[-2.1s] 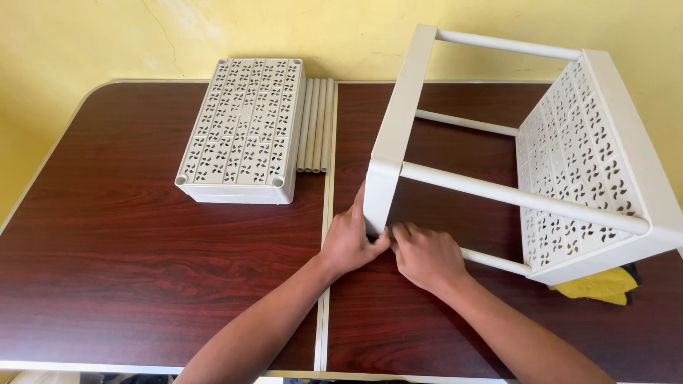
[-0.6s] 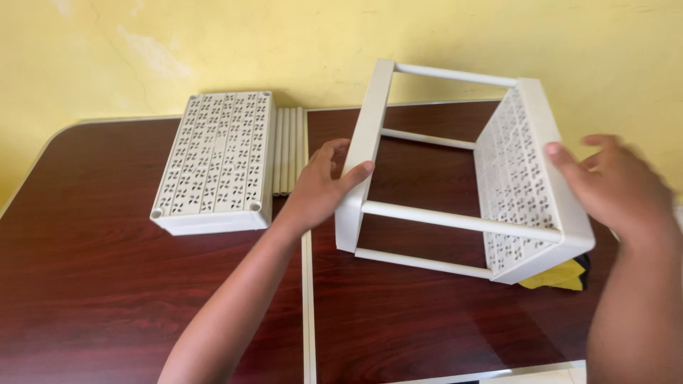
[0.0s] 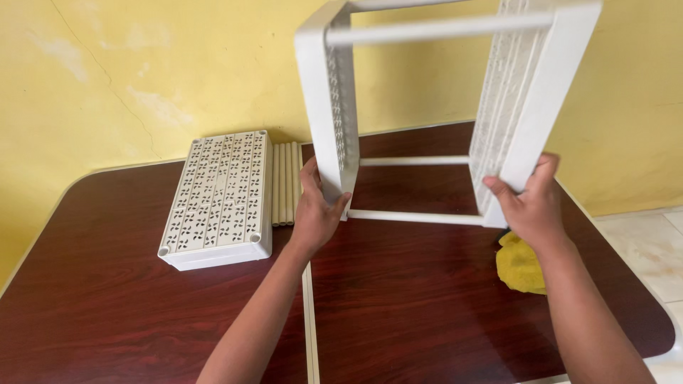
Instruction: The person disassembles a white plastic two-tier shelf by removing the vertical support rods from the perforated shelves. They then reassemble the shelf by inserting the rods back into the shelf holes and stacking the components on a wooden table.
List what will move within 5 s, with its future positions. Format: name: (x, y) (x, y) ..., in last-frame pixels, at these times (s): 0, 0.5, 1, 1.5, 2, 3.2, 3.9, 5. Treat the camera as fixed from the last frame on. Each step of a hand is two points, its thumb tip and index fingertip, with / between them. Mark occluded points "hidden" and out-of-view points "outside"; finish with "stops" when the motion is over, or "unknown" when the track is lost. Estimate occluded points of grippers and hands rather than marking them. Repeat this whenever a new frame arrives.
white perforated shelf with rods: (518, 107) (505, 126) (523, 126) (518, 136) (514, 132) (509, 133) (510, 131) (504, 136)
white plastic support rod: (440, 29) (448, 93) (469, 121) (462, 137) (464, 136) (460, 137) (465, 138) (459, 135)
white plastic support rod: (411, 3) (433, 26) (420, 39) (413, 52) (413, 54) (410, 56) (413, 57) (405, 56)
left hand: (348, 192)/(315, 154) (355, 145)/(305, 105) (361, 155)/(339, 113) (352, 165)/(336, 124) (354, 167)/(337, 125) (355, 161)/(328, 120) (351, 162)/(331, 120) (350, 157)/(349, 116)
right hand: (487, 176)/(525, 155) (478, 195)/(509, 182) (357, 145)/(373, 124) (360, 143)/(377, 140) (370, 148)/(379, 147) (356, 153)/(379, 142) (359, 148)/(381, 149) (357, 142)/(374, 131)

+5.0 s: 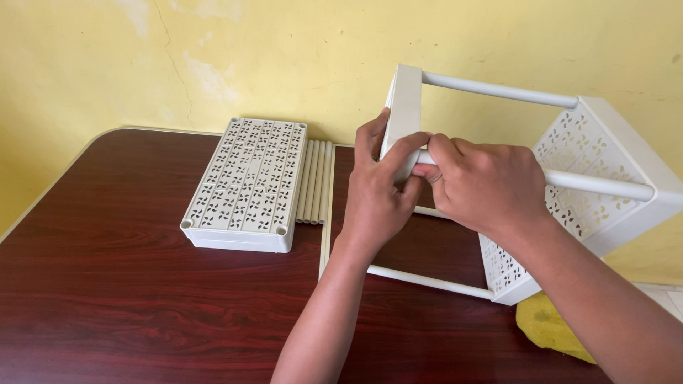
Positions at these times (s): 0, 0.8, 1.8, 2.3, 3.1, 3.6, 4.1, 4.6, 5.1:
white perforated shelf tray: (403, 123) (393, 159) (393, 171) (400, 179) stops
white perforated shelf with rods: (587, 187) (561, 202) (530, 235) (548, 242) (536, 239) stops
white plastic support rod: (536, 176) (532, 169) (429, 291) (430, 306) (424, 304) (419, 306) (417, 306) (419, 303) (416, 301)
white plastic support rod: (499, 91) (496, 92) (463, 245) (489, 269) (485, 269) (482, 272) stops
left hand: (414, 175)/(429, 135) (395, 146)/(373, 114) (384, 236)/(363, 196) (393, 251)/(385, 209) (386, 259)/(397, 224) (387, 258)/(388, 222) (385, 260)/(395, 222) (386, 255)/(387, 218) (386, 257)/(393, 224)
right hand: (426, 161)/(446, 154) (640, 119)/(673, 119) (514, 311)/(517, 306) (413, 258)/(423, 236) (396, 247)/(408, 244) (392, 247)/(404, 241) (394, 246)/(406, 245) (390, 250)/(400, 235) (389, 251)/(402, 247)

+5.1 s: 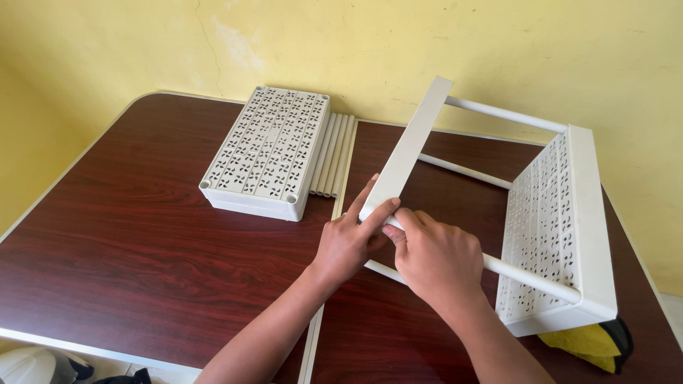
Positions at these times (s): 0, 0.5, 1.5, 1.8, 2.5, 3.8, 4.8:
white perforated shelf tray: (407, 155) (399, 152) (404, 157) (403, 156) (405, 158) (301, 108) (246, 125)
white perforated shelf with rods: (551, 233) (547, 234) (550, 233) (550, 232) (555, 234) (548, 217) (548, 217)
white plastic support rod: (411, 281) (413, 284) (408, 283) (410, 284) (426, 288) (416, 287) (416, 287)
white plastic support rod: (483, 260) (476, 260) (482, 262) (482, 259) (483, 262) (482, 244) (482, 244)
left hand: (387, 233)/(397, 199) (377, 232)/(378, 195) (378, 230)/(378, 196) (375, 229)/(378, 195) (378, 225)/(372, 193) (328, 233)/(320, 236) (210, 171)/(184, 136)
right hand: (388, 228)/(403, 224) (376, 229)/(391, 214) (386, 227)/(409, 236) (383, 227)/(409, 236) (388, 227)/(408, 239) (322, 171)/(371, 123) (287, 143)/(306, 125)

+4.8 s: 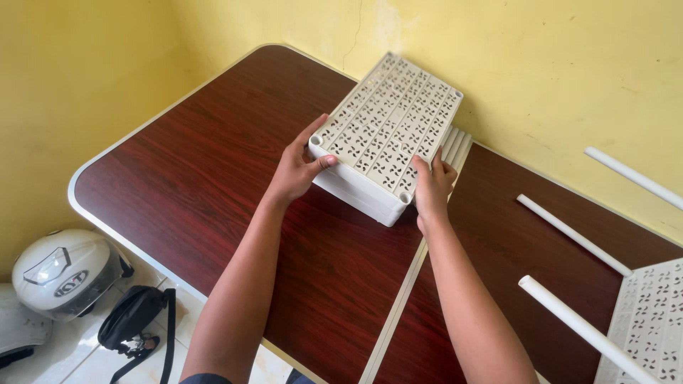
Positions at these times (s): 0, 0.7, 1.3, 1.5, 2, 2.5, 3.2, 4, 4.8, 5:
white perforated shelf with rods: (651, 325) (651, 325) (651, 325) (651, 325) (651, 325) (651, 325) (651, 325) (560, 278) (549, 275) (551, 277)
white plastic support rod: (550, 376) (550, 376) (550, 376) (550, 376) (550, 376) (550, 376) (550, 376) (509, 232) (534, 255) (537, 253)
white plastic support rod: (589, 333) (589, 333) (589, 333) (589, 333) (589, 333) (589, 333) (589, 333) (667, 332) (668, 372) (671, 382)
left hand: (340, 160)/(325, 117) (335, 150)/(329, 124) (331, 148)/(328, 129) (330, 149)/(327, 131) (340, 169)/(333, 148) (326, 151)/(327, 139) (419, 208)/(416, 188) (510, 301)/(490, 236) (540, 278)/(533, 280) (536, 280)/(527, 284)
right hand: (417, 157)/(435, 143) (422, 166)/(437, 156) (419, 170)/(435, 158) (417, 175)/(436, 162) (406, 182)/(417, 170) (384, 211)/(426, 181) (553, 365)/(557, 357) (628, 351)/(639, 328) (506, 327)/(524, 277) (502, 330)/(519, 282)

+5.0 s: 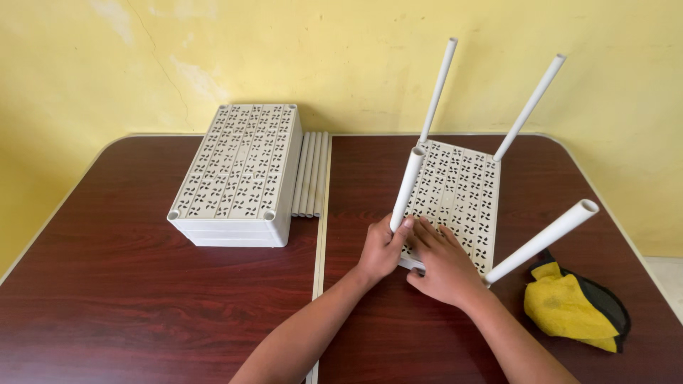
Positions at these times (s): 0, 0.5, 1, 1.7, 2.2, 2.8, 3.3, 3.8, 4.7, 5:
white perforated shelf with rods: (450, 208) (452, 210) (455, 208) (451, 208) (464, 196) stops
white plastic support rod: (406, 199) (404, 208) (408, 206) (399, 194) (367, 216) (342, 228) (341, 225) (343, 212) (335, 186) (327, 178)
left hand: (409, 222)/(410, 228) (412, 228)/(407, 235) (413, 234)/(404, 236) (405, 221)/(411, 228) (387, 234)/(401, 221) (270, 225)/(267, 223) (262, 211)/(244, 198) stops
right hand: (412, 276)/(406, 230) (407, 274)/(406, 231) (406, 269)/(406, 226) (403, 273)/(406, 233) (400, 263)/(401, 237) (371, 225)/(373, 215) (354, 231)/(355, 219) (349, 214)/(356, 209) (329, 180)/(336, 175) (319, 170)/(325, 165)

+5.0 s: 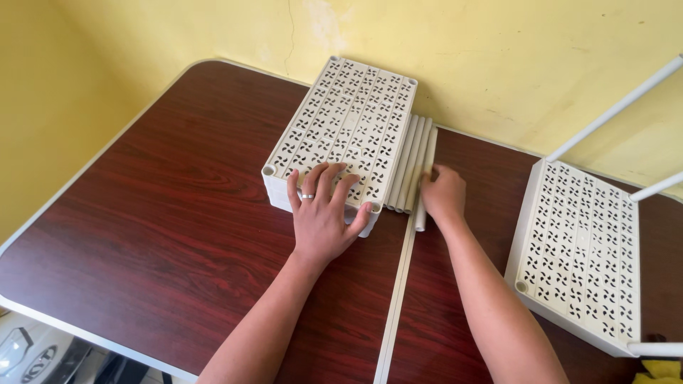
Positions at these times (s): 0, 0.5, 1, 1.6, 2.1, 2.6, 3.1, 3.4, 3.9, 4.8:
white perforated shelf with rods: (579, 251) (579, 251) (579, 251) (579, 251) (579, 251) (579, 251) (579, 251) (572, 259) (563, 257) (590, 272)
white plastic support rod: (427, 179) (420, 147) (419, 151) (418, 152) (417, 151) (411, 165) stops
white plastic support rod: (656, 349) (656, 349) (656, 349) (656, 349) (656, 349) (656, 349) (656, 349) outside (637, 331) (453, 214)
left hand: (369, 202)/(353, 178) (371, 200)/(354, 178) (372, 200)/(355, 178) (372, 202)/(355, 179) (371, 200)/(354, 178) (370, 202)/(355, 180) (442, 276)/(441, 250) (575, 373)/(582, 328) (588, 379)/(590, 319) (438, 271)/(436, 262)
right hand: (423, 169)/(429, 165) (403, 155)/(403, 151) (391, 196)/(405, 161) (388, 212)/(404, 158) (387, 214)/(403, 158) (407, 218)/(425, 153) outside outside (642, 365)/(593, 356) (465, 234)/(457, 229)

